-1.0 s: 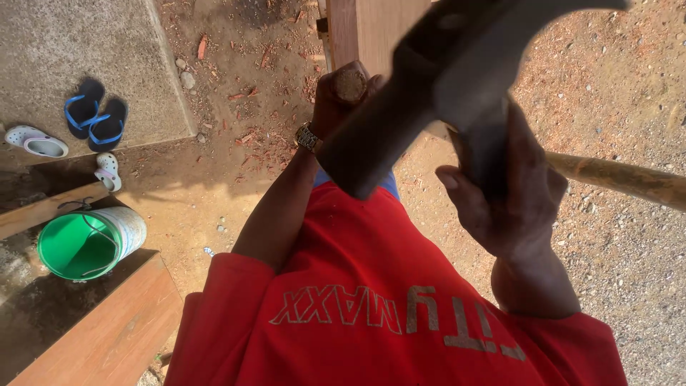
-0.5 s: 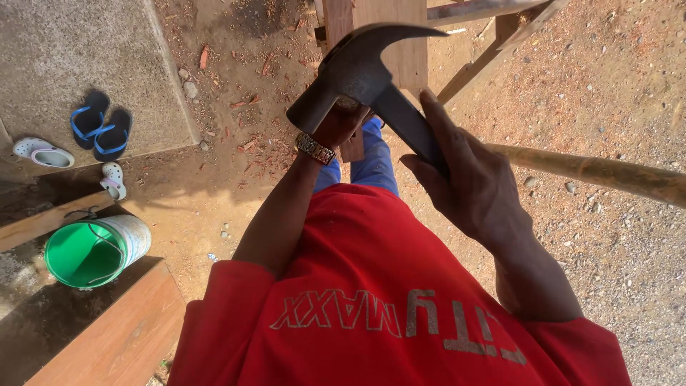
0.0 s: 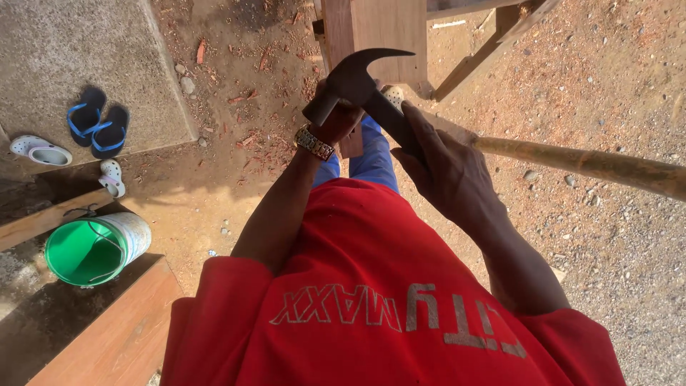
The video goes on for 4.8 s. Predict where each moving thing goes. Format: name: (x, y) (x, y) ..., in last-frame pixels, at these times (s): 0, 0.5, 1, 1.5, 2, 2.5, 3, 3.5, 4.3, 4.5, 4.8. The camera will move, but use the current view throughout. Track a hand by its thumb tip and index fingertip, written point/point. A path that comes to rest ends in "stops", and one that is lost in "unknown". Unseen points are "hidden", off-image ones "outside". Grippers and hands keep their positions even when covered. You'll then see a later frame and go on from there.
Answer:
black claw hammer: (372, 100) (385, 107) (399, 108) (417, 94) (424, 107) (426, 112) (435, 114) (461, 114) (393, 71) (398, 63) (626, 48)
wooden-handled chisel: (346, 105) (351, 123) (348, 174) (342, 96) (336, 30) (363, 74) (372, 85) (369, 75) (359, 74) (358, 67) (353, 34)
left hand: (373, 106)/(378, 92) (374, 119)/(369, 106) (370, 172)/(350, 168) (374, 103)/(358, 100) (373, 31)/(353, 61) (394, 80)/(376, 84) (397, 104)/(382, 92) (396, 87)/(379, 80) (381, 74)/(373, 67) (382, 69)/(376, 63) (384, 41)/(377, 42)
right hand: (397, 162)/(410, 110) (399, 164)/(412, 119) (409, 162)/(425, 120) (418, 150)/(440, 106) (424, 158)/(447, 118) (423, 164)/(450, 126) (427, 167)/(460, 125) (435, 161)/(485, 113) (432, 113)/(452, 70) (424, 130)/(432, 70) (546, 30)/outside

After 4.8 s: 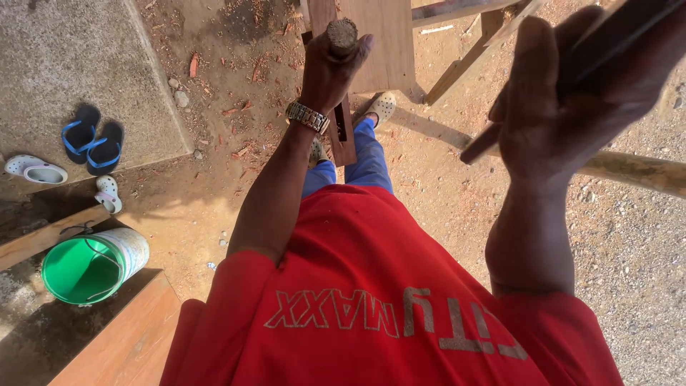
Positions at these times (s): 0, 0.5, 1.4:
black claw hammer: (611, 48) (538, 22) (427, 72)
wooden-handled chisel: (341, 40) (346, 42) (356, 138)
left hand: (373, 45)/(365, 46) (375, 45)/(365, 52) (385, 134)/(365, 134)
right hand: (530, 33)/outside (494, 60)/(524, 19) (422, 135)/(447, 106)

